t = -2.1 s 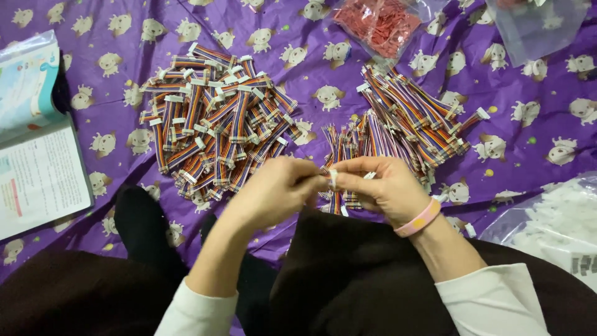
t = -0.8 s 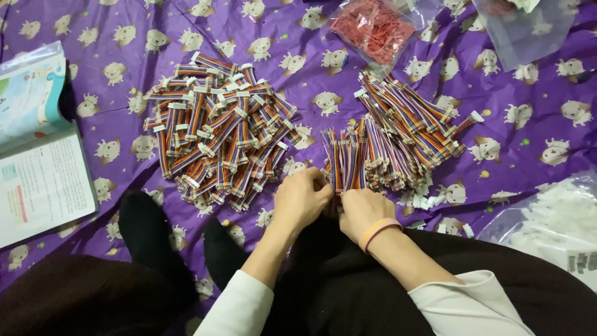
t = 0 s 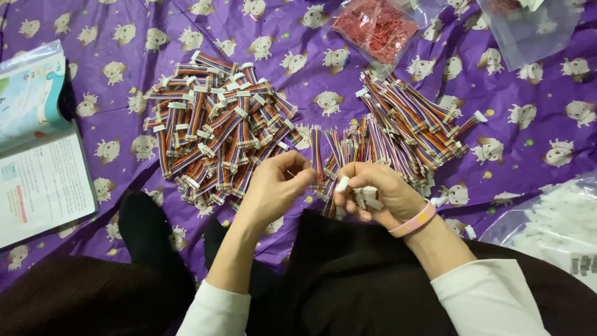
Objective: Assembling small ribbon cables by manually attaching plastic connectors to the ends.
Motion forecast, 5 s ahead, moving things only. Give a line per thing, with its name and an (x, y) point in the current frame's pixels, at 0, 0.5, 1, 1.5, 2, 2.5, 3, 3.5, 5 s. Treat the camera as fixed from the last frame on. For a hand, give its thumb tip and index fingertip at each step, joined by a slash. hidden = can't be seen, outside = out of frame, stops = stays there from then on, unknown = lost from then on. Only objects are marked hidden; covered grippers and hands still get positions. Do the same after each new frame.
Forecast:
rainbow ribbon cable: (317, 159) (347, 153) (316, 154) (312, 177) (324, 207) (332, 201) (327, 193) (325, 200) (324, 204)
handful of white plastic connectors: (368, 197) (360, 197) hidden hidden hidden (380, 169) (375, 177) (371, 181) (385, 188)
white plastic connector: hidden hidden hidden hidden hidden hidden hidden (350, 179) (345, 195)
left hand: (315, 176)/(312, 178) (336, 182)/(338, 171) (340, 168)/(343, 179) (299, 151)/(313, 150) (344, 181)/(353, 185) (351, 181)/(353, 185) (343, 175)/(352, 172) (338, 192)/(348, 188) (331, 207)/(337, 211)
right hand: (352, 178)/(341, 180) (343, 171)/(333, 181) (334, 189)/(332, 191) (317, 202)/(319, 207) (345, 163)/(334, 170) (353, 158)/(347, 160) (373, 164)/(353, 142) (358, 184)/(345, 162) (350, 203)/(342, 184)

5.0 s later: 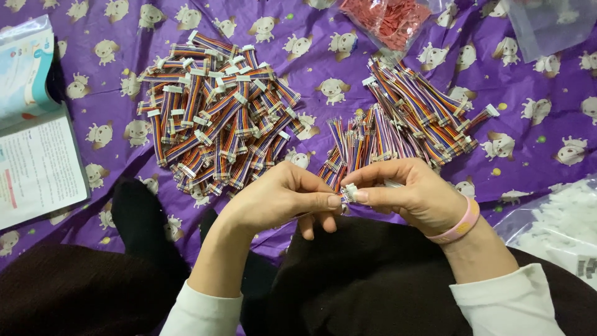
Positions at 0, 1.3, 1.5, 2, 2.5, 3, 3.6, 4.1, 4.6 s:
rainbow ribbon cable: (328, 201) (332, 194) (335, 190) (335, 187) (336, 184) (336, 182) (241, 76) hidden hidden
rainbow ribbon cable: hidden hidden hidden hidden hidden hidden hidden (386, 132) (337, 142)
white plastic connector: (350, 191) (344, 192) (345, 187) (345, 184) (346, 182) (346, 182) (212, 75) hidden hidden
left hand: (335, 203)/(341, 207) (335, 200)/(336, 205) (338, 199)/(343, 203) (330, 190)/(336, 204) (330, 188)/(326, 204) (329, 187)/(330, 203) (277, 137)/(262, 105) (351, 182)/(354, 176) (354, 161)/(369, 164)
right hand: (355, 200)/(346, 180) (347, 197)/(345, 181) (345, 192)/(344, 176) (341, 190)/(342, 173) (343, 187)/(343, 172) (346, 187)/(344, 174) (405, 165)/(416, 172) (392, 155)/(399, 160) (368, 170)/(362, 176)

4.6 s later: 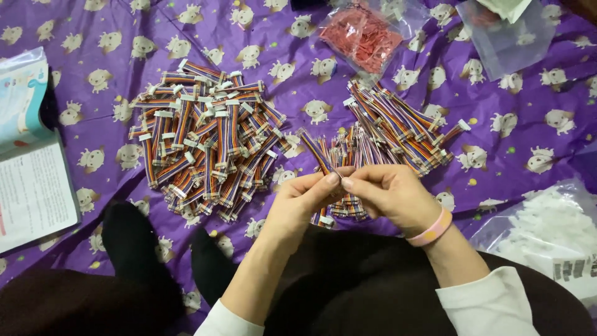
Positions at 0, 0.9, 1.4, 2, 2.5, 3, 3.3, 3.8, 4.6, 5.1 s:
rainbow ribbon cable: (320, 159) (320, 175) (342, 230) (341, 210) (330, 217) (333, 214) (330, 213) (333, 221) stops
handful of white plastic connectors: hidden hidden hidden hidden (368, 200) (374, 210) (375, 213) (377, 219) (373, 222) (371, 222)
white plastic connector: hidden hidden hidden hidden (352, 184) (346, 191) (339, 200) (343, 204) (341, 206) (339, 206)
left hand: (336, 177)/(351, 179) (311, 158)/(326, 150) (349, 233)/(356, 243) (348, 206)/(357, 212) (338, 207)/(343, 220) (339, 213)/(345, 222) (335, 210)/(344, 218) (333, 221)/(337, 231) (328, 218)/(331, 230) (328, 219)/(329, 233)
right hand: (350, 184)/(345, 190) (336, 205)/(335, 211) (350, 214)/(342, 224) (354, 188)/(344, 190) (369, 184)/(351, 173) (359, 188)/(346, 180) (352, 197)/(341, 180) (353, 206)/(338, 197) (351, 209)/(337, 199) (348, 209)/(334, 197)

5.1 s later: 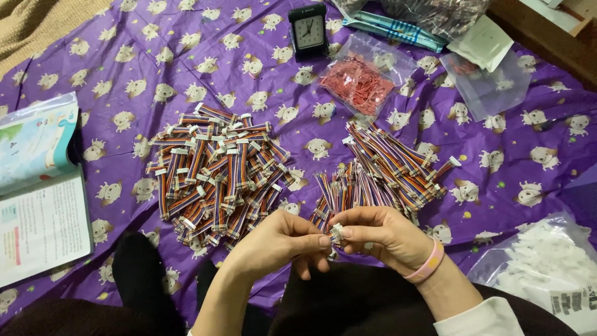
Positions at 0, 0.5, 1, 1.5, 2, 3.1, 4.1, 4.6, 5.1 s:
rainbow ribbon cable: (331, 243) (327, 242) (326, 239) (323, 240) (327, 238) (328, 239) (260, 170) stops
rainbow ribbon cable: hidden hidden hidden hidden hidden hidden (379, 163) (323, 196) (322, 193)
handful of white plastic connectors: (368, 245) (367, 246) hidden hidden hidden (363, 228) hidden hidden hidden
white plastic connector: (338, 231) (337, 232) (334, 233) (335, 228) (337, 228) (335, 227) (253, 150) stops
left hand: (327, 241)/(328, 255) (327, 244)/(325, 257) (324, 242)/(327, 255) (326, 232)/(327, 237) (327, 227)/(333, 240) (325, 231)/(318, 246) (316, 206)/(316, 193) (334, 209)/(344, 198) (340, 213)/(350, 223)
right hand: (346, 233)/(333, 222) (346, 235)/(333, 223) (338, 238)/(331, 228) (339, 229)/(335, 219) (339, 230)/(334, 219) (337, 231)/(332, 221) (394, 174)/(398, 176) (346, 211)/(335, 219) (339, 225)/(327, 221)

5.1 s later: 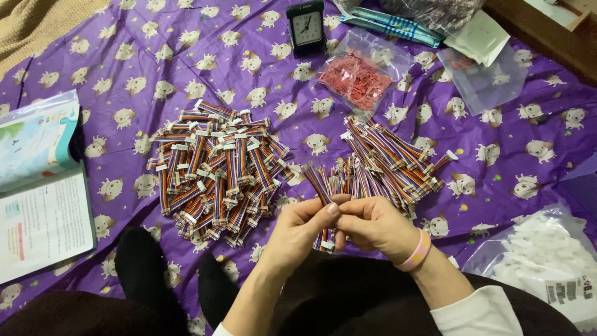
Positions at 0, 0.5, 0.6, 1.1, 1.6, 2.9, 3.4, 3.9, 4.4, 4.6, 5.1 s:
rainbow ribbon cable: (320, 189) (312, 196) (309, 202) (314, 201) (327, 240) (325, 233) stops
white plastic connector: hidden hidden hidden hidden hidden (343, 213) (330, 219) (338, 223) stops
left hand: (338, 208)/(348, 217) (323, 200)/(334, 208) (307, 192)/(321, 193) (315, 195)/(329, 192) (334, 213)/(346, 214) (330, 229)/(336, 233) (326, 229)/(334, 226) (324, 238)/(330, 239) (323, 237)/(327, 243) stops
right hand: (337, 220)/(325, 216) (325, 227)/(327, 237) (323, 231)/(324, 242) (328, 230)/(328, 241) (347, 193)/(338, 209) (347, 204)/(339, 191) (338, 222)/(329, 207) (346, 225)/(336, 215) (344, 228)/(334, 215) stops

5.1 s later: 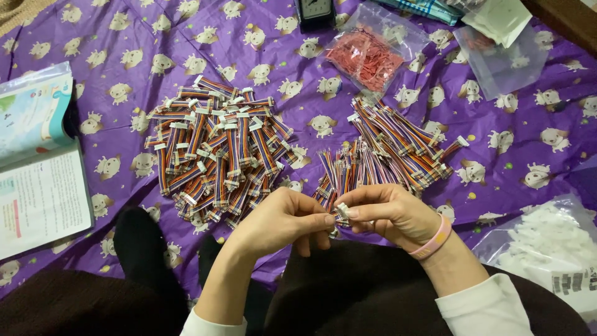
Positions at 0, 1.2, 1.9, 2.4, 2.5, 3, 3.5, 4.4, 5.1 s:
rainbow ribbon cable: (331, 221) (330, 221) (331, 221) (329, 215) (327, 214) (325, 214) (328, 216) (328, 211) (321, 200)
white plastic connector: (342, 210) (340, 212) (341, 212) (335, 207) (333, 208) (340, 205) (340, 204) (336, 203) (329, 198)
left hand: (330, 223)/(332, 230) (329, 224)/(328, 233) (329, 222)/(330, 228) (329, 218)/(329, 230) (325, 216)/(327, 230) (320, 206)/(325, 213) (328, 205)/(334, 215) (321, 207)/(314, 225) (319, 206)/(321, 220)
right hand: (351, 214)/(341, 202) (348, 215)/(341, 204) (348, 215)/(341, 204) (334, 212)/(335, 198) (331, 213)/(330, 200) (340, 207)/(338, 197) (340, 207)/(336, 198) (336, 206)/(335, 196) (336, 201)/(332, 192)

